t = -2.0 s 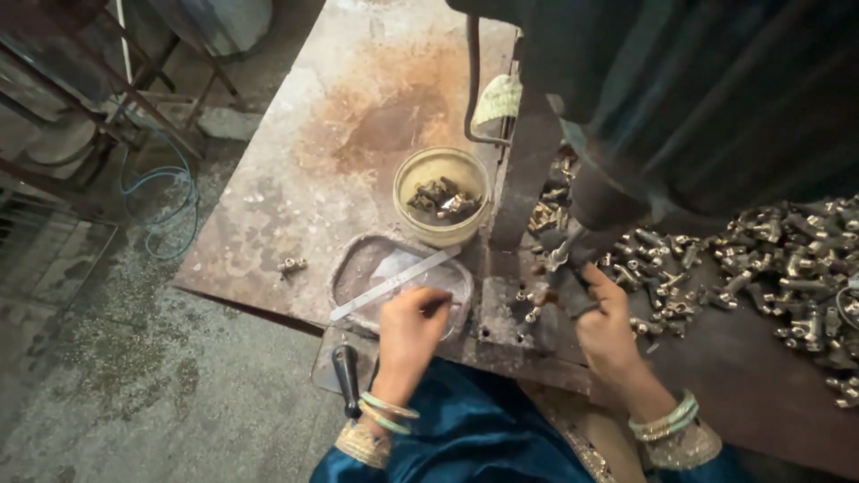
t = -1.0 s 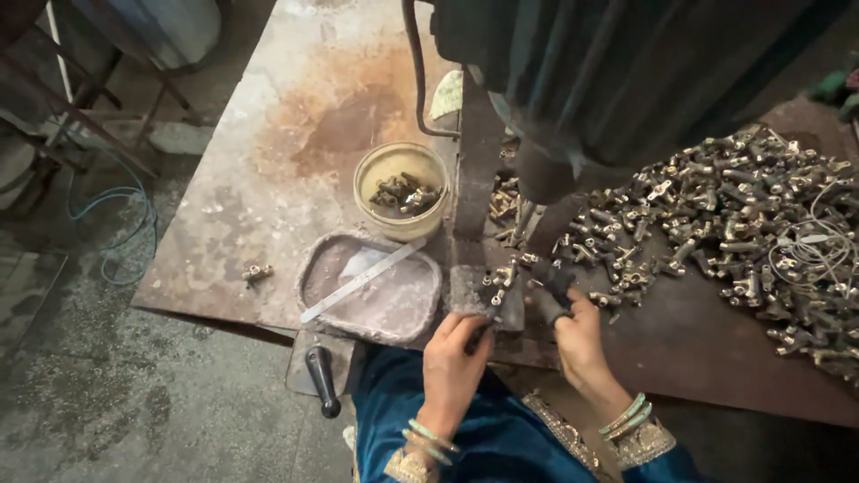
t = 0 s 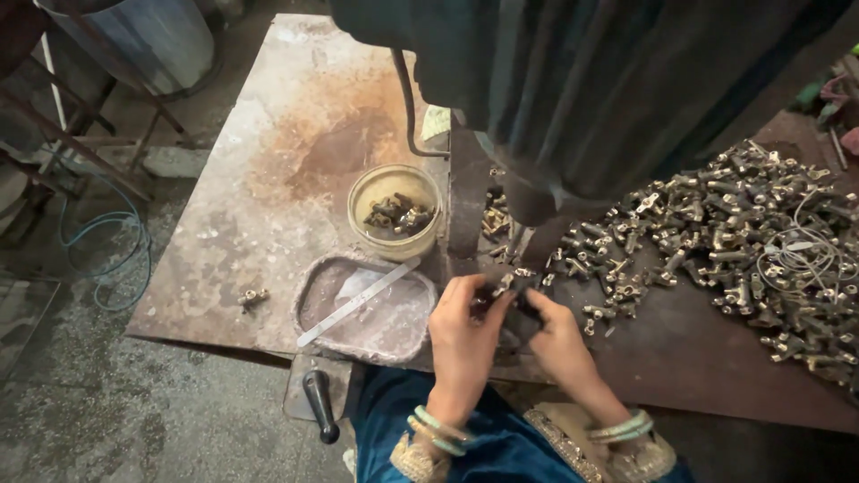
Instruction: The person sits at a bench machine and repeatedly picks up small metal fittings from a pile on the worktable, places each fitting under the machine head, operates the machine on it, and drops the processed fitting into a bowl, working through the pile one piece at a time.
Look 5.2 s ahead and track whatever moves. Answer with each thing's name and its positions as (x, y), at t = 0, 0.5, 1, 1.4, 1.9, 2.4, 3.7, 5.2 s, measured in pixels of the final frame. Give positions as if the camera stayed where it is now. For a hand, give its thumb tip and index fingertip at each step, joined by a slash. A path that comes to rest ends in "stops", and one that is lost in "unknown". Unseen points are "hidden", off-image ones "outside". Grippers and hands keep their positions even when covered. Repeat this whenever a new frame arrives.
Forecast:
black-handled pliers: (525, 295) (523, 262) (520, 263) (521, 269) (519, 267) (522, 274) (514, 311) (511, 274)
small brass fitting: hidden hidden hidden hidden (472, 314) (468, 328) (422, 229) hidden
small brass fitting: (501, 314) (501, 314) (501, 314) (501, 314) (501, 314) (501, 314) (483, 301) (473, 306)
left hand: (504, 295)/(489, 278) (470, 321)/(468, 296) (482, 345)/(481, 321) (487, 324)/(485, 286) (480, 325)/(469, 297) (479, 337)/(469, 311) (436, 269)/(431, 252) (561, 306)/(551, 289)
right hand: (513, 324)/(506, 294) (522, 283)/(508, 256) (520, 293)/(501, 270) (522, 288)/(512, 262) (525, 296)/(503, 265) (524, 292)/(508, 263) (550, 353)/(516, 325) (521, 285)/(515, 256)

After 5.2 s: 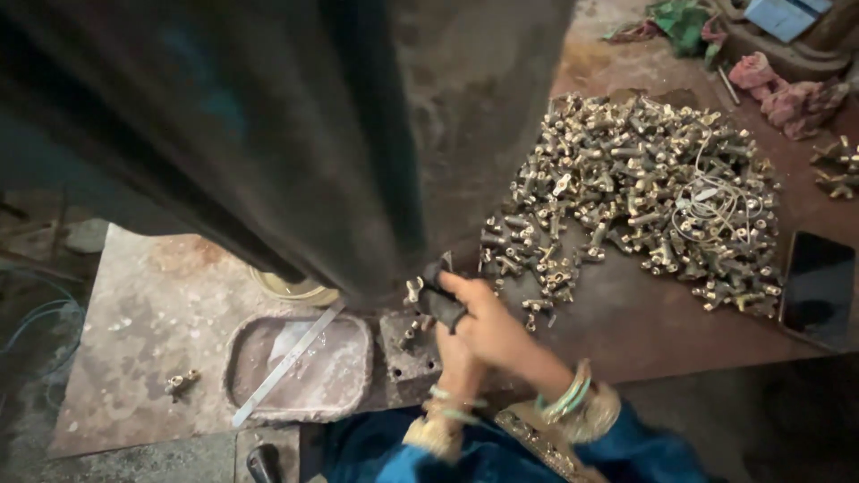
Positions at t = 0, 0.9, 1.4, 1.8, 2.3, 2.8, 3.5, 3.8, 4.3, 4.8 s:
black-handled pliers: (435, 298) (441, 282) (447, 284) (449, 286) (448, 297) (434, 298) (434, 295) (440, 292) (447, 295) (464, 336)
small brass fitting: (409, 334) (409, 334) (409, 334) (409, 334) (409, 334) (409, 334) (407, 341) (395, 337) (367, 329) (402, 365)
small brass fitting: hidden (424, 322) (425, 347) stops
thin brass pin: hidden hidden hidden hidden (349, 365) (394, 368) hidden hidden hidden hidden
left hand: (494, 318)/(483, 301) (435, 362)/(430, 335) (513, 374)/(510, 356) (339, 386)/(339, 369) (341, 372)/(338, 362) (391, 392)/(387, 381) (412, 362)/(396, 352) (401, 354)/(394, 328) (376, 357)/(349, 325) (409, 357)/(403, 333)
right hand: (446, 308)/(437, 279) (435, 296)/(411, 285) (445, 295)/(424, 280) (466, 315)/(455, 281) (454, 317)/(435, 294) (447, 319)/(421, 294) (449, 309)/(421, 285) (451, 309)/(430, 282) (451, 309)/(428, 280) (470, 342)/(451, 319)

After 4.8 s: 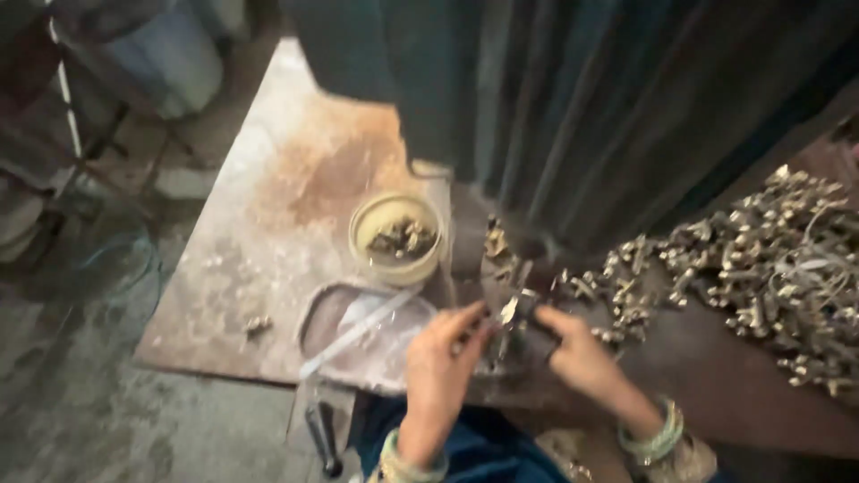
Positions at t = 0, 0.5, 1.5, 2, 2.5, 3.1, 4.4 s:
black-handled pliers: (528, 321) (527, 309) (521, 277) (515, 264) (533, 251) (529, 255) (528, 273)
small brass fitting: hidden hidden hidden hidden (570, 324) (505, 290) (496, 324)
left hand: (483, 324)/(481, 300) (471, 297)/(469, 272) (499, 286)/(496, 261) (548, 281)/(537, 265) (545, 345)/(554, 323) (509, 336)/(515, 313) (408, 323)/(406, 313)
right hand: (533, 328)/(517, 302) (551, 336)/(531, 303) (521, 293)/(512, 268) (532, 288)/(530, 248) (533, 265)/(510, 260) (527, 272)/(503, 254) (532, 302)/(513, 272)

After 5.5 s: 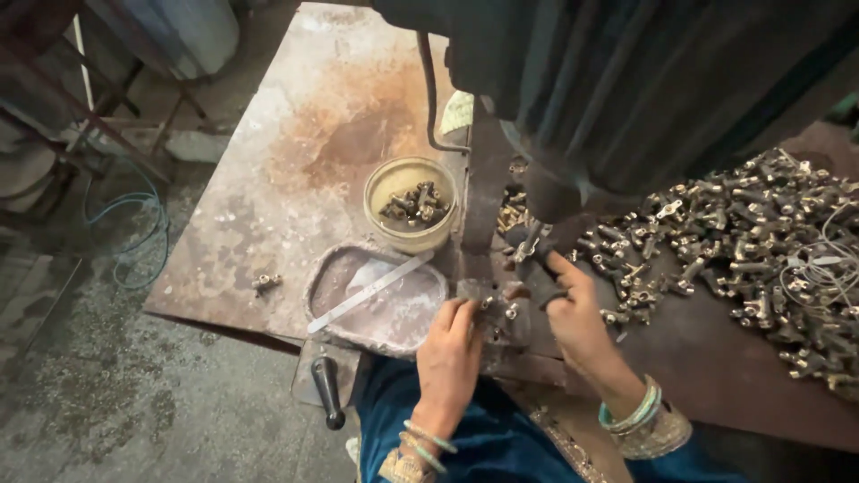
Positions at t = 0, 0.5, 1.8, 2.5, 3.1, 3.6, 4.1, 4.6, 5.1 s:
black-handled pliers: (534, 266) (536, 274) (522, 314) (537, 282) (515, 261) (539, 254) (534, 263) (542, 269) (527, 271)
small brass fitting: (486, 303) (472, 318) (422, 231) hidden hidden hidden hidden hidden hidden
small brass fitting: (510, 311) (510, 311) (485, 300) (479, 304) stops
small brass fitting: hidden hidden hidden hidden hidden (560, 325) (513, 294) (504, 313) (504, 313)
left hand: (481, 331)/(476, 305) (473, 327)/(468, 304) (442, 255)/(434, 235) (500, 287)/(502, 267) (581, 271)/(592, 258) (545, 340)/(554, 311) (532, 330)/(539, 303) (538, 395)/(553, 376) (410, 314)/(416, 303)
right hand: (533, 285)/(520, 259) (543, 293)/(528, 261) (548, 349)/(520, 316) (544, 288)/(539, 271) (531, 291)/(531, 252) (538, 265)/(516, 252) (535, 272)/(514, 253) (527, 282)/(511, 267) (539, 293)/(526, 258)

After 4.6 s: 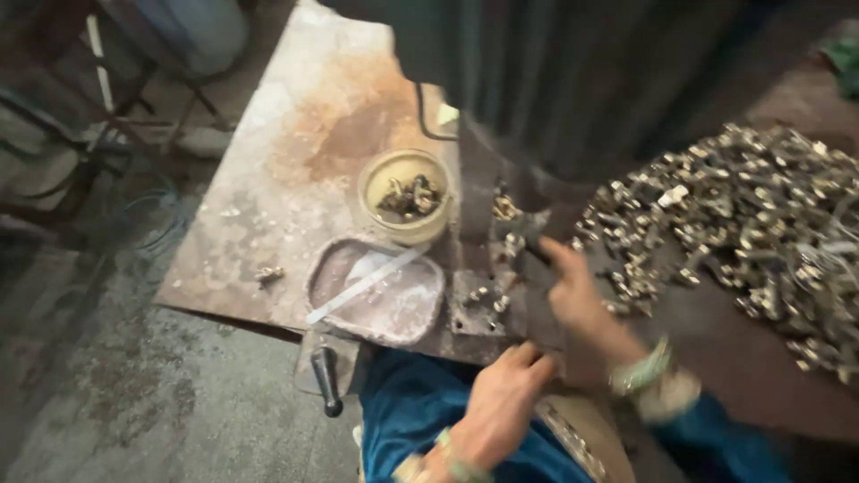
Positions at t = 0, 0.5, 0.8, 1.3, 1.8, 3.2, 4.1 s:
black-handled pliers: (530, 254) (517, 256) (529, 255) (519, 248) (521, 247) (519, 291) (525, 255)
thin brass pin: hidden hidden (420, 291) (470, 314) hidden hidden hidden
left hand: (529, 378)/(544, 360) (402, 301)/(407, 291) (410, 295)/(409, 285) (460, 331)/(458, 319) (462, 303)/(458, 282) (465, 292)/(469, 269) (508, 251)/(504, 221)
right hand: (515, 267)/(500, 253) (530, 278)/(516, 243) (522, 268)/(510, 247) (525, 271)/(507, 244) (526, 273)/(509, 242) (529, 304)/(513, 268) (523, 273)/(513, 240)

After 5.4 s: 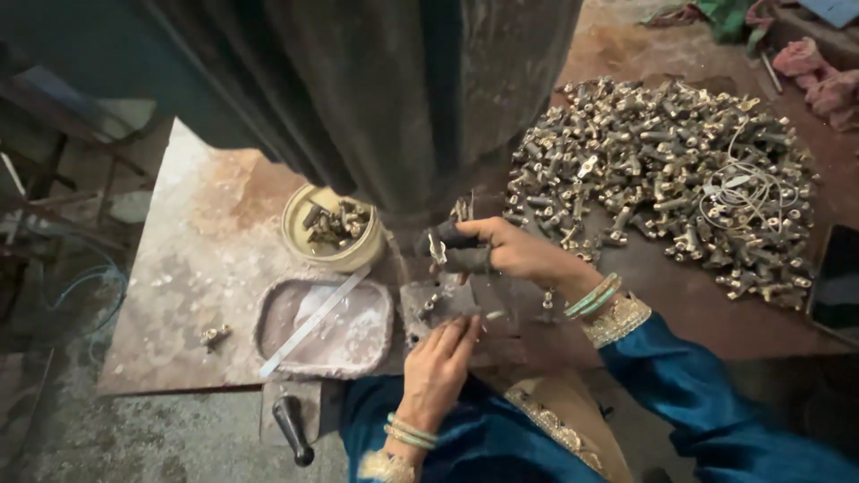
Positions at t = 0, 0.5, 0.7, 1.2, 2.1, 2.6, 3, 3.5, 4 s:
black-handled pliers: (456, 248) (458, 247) (460, 258) (466, 271) (455, 268) (458, 268) (457, 271) (461, 270) (461, 315)
small brass fitting: (431, 303) (431, 303) (431, 303) (431, 303) (431, 303) (422, 316) (412, 320) (402, 289) (416, 325)
small brass fitting: (491, 317) (441, 325) stops
left hand: (466, 354)/(476, 319) (513, 304)/(517, 282) (527, 324)/(530, 312) (357, 344)/(357, 335) (413, 367)/(409, 355) (407, 339)/(399, 322) (404, 329)/(398, 309) (389, 314)/(365, 279) (409, 314)/(403, 290)
right hand: (451, 265)/(430, 252) (463, 270)/(437, 252) (466, 279)/(445, 255) (474, 291)/(456, 262) (458, 287)/(442, 260) (472, 293)/(453, 259) (466, 292)/(439, 261) (461, 282)/(442, 254) (471, 333)/(450, 305)

